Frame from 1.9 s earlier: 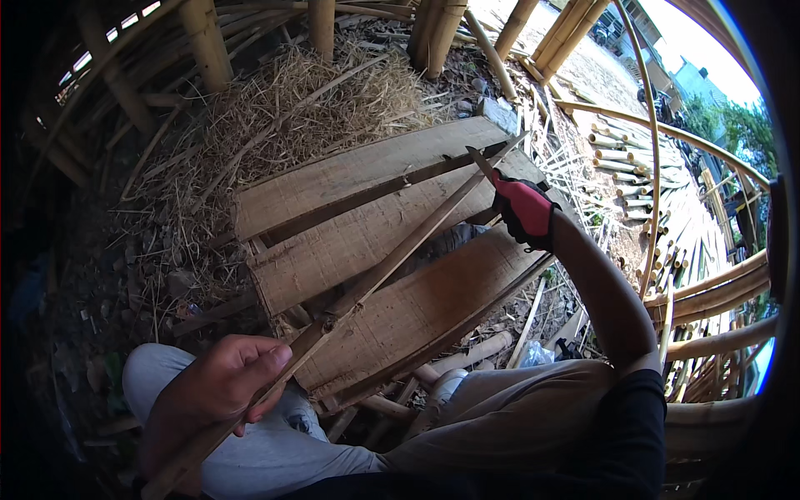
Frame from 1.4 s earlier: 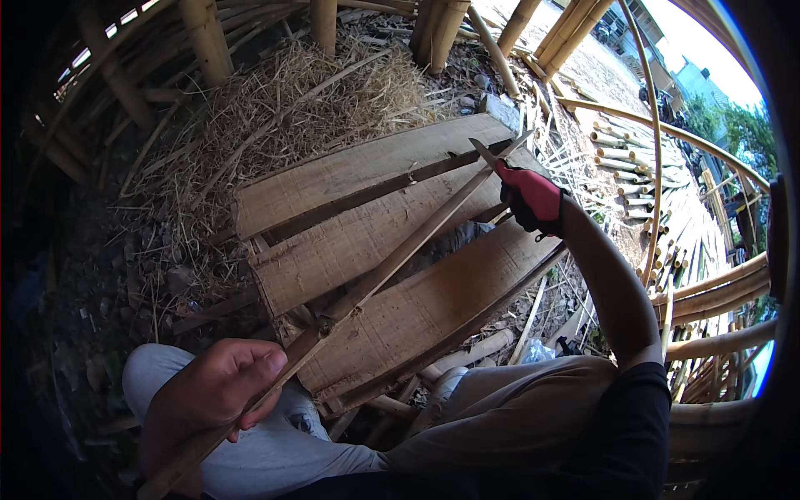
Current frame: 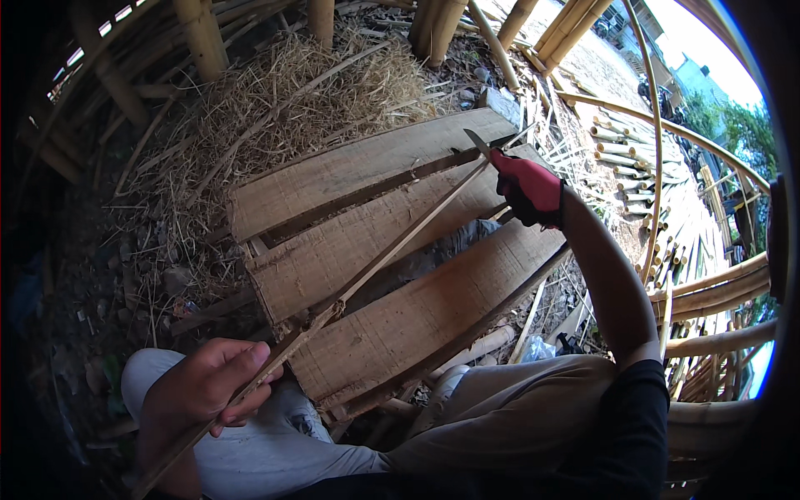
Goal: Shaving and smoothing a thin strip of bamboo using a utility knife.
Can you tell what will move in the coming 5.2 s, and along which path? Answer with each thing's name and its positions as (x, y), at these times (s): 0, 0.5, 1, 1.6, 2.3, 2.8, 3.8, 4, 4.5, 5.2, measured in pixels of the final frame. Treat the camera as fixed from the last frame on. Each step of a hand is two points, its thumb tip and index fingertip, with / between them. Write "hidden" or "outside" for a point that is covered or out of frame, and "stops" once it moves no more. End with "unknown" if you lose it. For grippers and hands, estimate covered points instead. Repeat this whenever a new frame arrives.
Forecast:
thin bamboo strip: (360, 280) (353, 282) (337, 288) (357, 305) (359, 308) (361, 315) stops
utility knife: (489, 152) (480, 142) (440, 183) (485, 165) (437, 202) (432, 207) (415, 236) (444, 198) (438, 192) (375, 286)
left hand: (268, 341)/(269, 390) (256, 330)/(257, 380) (232, 309)/(265, 395) (295, 334)/(318, 384) (301, 338)/(304, 384) (301, 346)/(306, 392) (301, 347)/(305, 392) (304, 345)/(307, 391) stops
right hand: (504, 148)/(515, 187) (467, 156)/(469, 151) (436, 207)/(433, 194) (487, 181)/(481, 185) (457, 197)/(469, 233) (450, 204)/(461, 239) (432, 230)/(448, 277) (442, 216)/(453, 266) (439, 212)/(448, 263) (400, 309)/(376, 294)

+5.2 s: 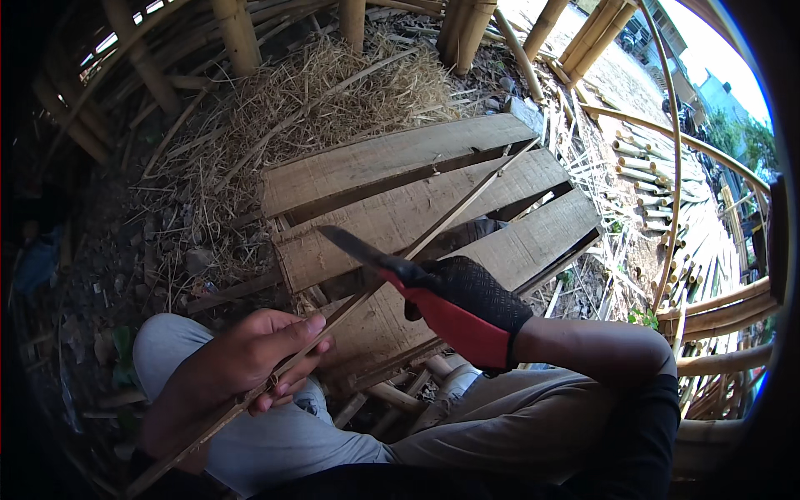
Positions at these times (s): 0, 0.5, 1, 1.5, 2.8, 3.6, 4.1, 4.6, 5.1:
utility knife: (388, 265) (478, 169) (478, 176) (452, 185) (461, 187) (472, 180) (483, 163) (469, 170) (428, 205)
left hand: (317, 315)/(316, 357) (307, 307)/(314, 357) (306, 304)/(305, 351) (306, 302)/(303, 352) (314, 325)/(305, 371) (312, 315)/(303, 366) (311, 311)/(301, 361) (310, 308)/(303, 358) (307, 305)/(301, 356)
right hand: (409, 288)/(388, 274) (480, 180)/(475, 197) (489, 185)/(491, 221) (471, 182)/(479, 224) (477, 190)/(487, 232) (482, 183)/(491, 222) (483, 181)/(491, 223) (473, 186)/(476, 228) (449, 206)/(455, 246)

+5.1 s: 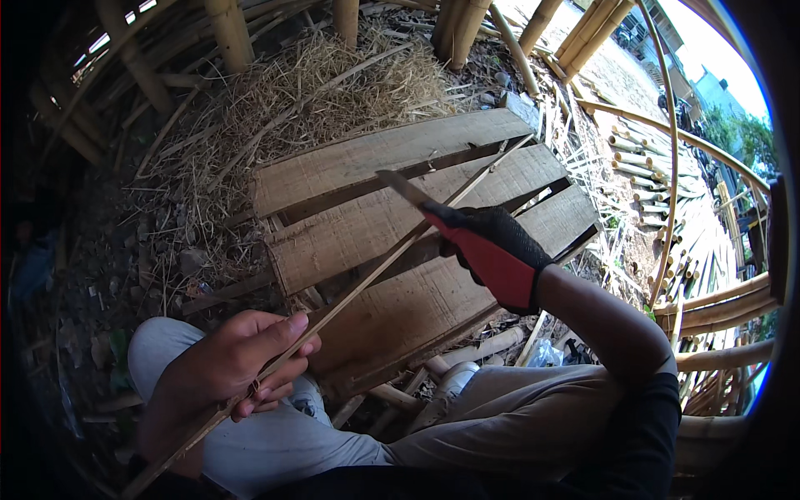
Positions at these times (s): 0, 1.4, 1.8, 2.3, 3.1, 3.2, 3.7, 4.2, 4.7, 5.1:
thin bamboo strip: (361, 286) (361, 292) (355, 291) (359, 292) (357, 276) (357, 276) (365, 276) (331, 245) (310, 230) (309, 229)
utility knife: (425, 204) (395, 244) (388, 230) (403, 238) (432, 216) (432, 216) (436, 216) (542, 136) (400, 239) (420, 219)
left hand: (302, 310)/(298, 362) (306, 315)/(302, 363) (302, 313)/(304, 361) (298, 320)/(316, 361) (290, 308)/(316, 349) (289, 309)/(317, 352) (295, 325)/(313, 357) (279, 279)/(295, 319) (269, 261)/(286, 294) (265, 260)/(284, 295)
right hand: (446, 205)/(452, 245) (409, 275)/(397, 278) (405, 274)/(392, 274) (404, 256)/(411, 212) (438, 230)/(442, 203) (438, 228)/(443, 202) (460, 212)/(461, 201) (537, 157)/(543, 138) (442, 259)/(401, 223) (451, 243)/(429, 214)

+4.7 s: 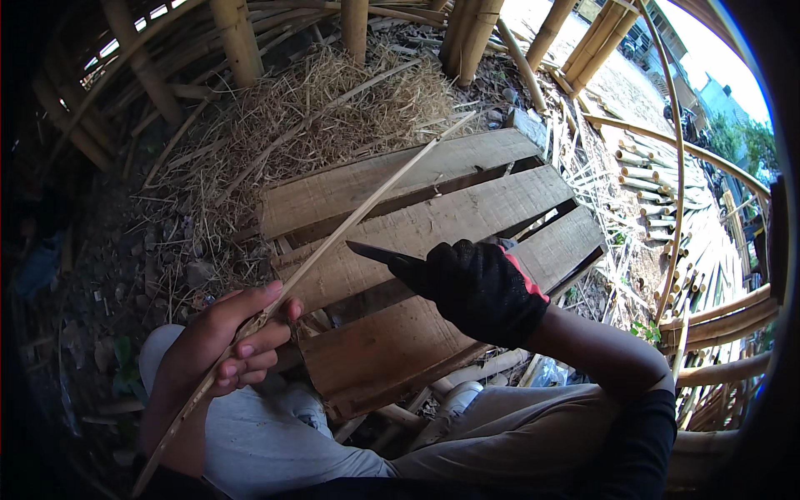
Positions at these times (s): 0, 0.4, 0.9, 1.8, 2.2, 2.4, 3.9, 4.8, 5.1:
thin bamboo strip: (315, 256) (315, 255) (293, 271) (319, 265) (324, 252) (296, 248) (292, 258) (344, 286) (340, 290)
utility knife: (406, 264) (427, 242) (418, 235) (490, 213) (486, 193) (483, 180) (442, 177) (469, 158) (459, 161)
left hand: (274, 285)/(291, 318) (270, 284)/(289, 319) (266, 293)/(286, 327) (276, 292)/(295, 327) (276, 281)/(296, 317) (254, 270)/(278, 303) (254, 278)/(278, 309) (297, 302)/(298, 348) (286, 316)/(286, 364)
right hand: (447, 284)/(407, 248) (458, 266)/(436, 237) (470, 256)/(440, 226) (525, 245)/(503, 211) (601, 214)/(597, 198) (521, 214)/(503, 182) (481, 185)/(467, 166) (465, 163)/(476, 196) (458, 168)/(463, 192)

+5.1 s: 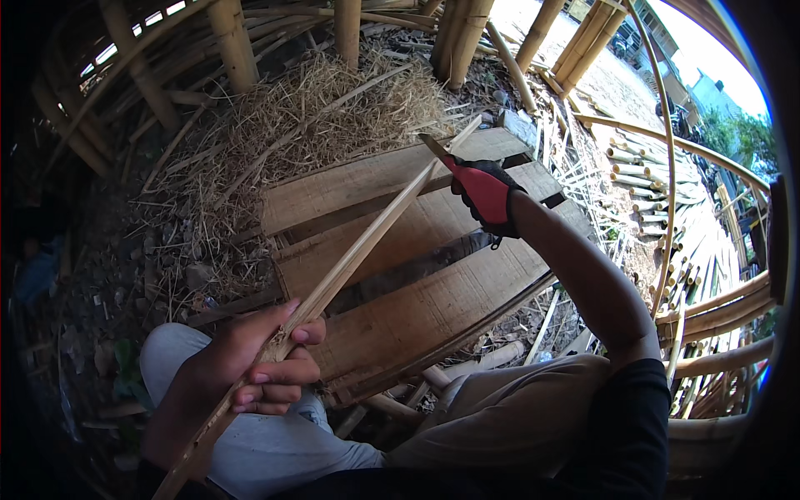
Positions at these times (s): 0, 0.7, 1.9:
thin bamboo strip: (335, 279) (327, 288) (317, 294)
utility knife: (448, 159) (423, 162) (428, 153)
left hand: (284, 304)/(284, 351) (286, 307)/(287, 354) (274, 315)/(277, 367)
right hand: (447, 165)/(453, 188) (430, 155)/(450, 191) (417, 155)/(437, 196)

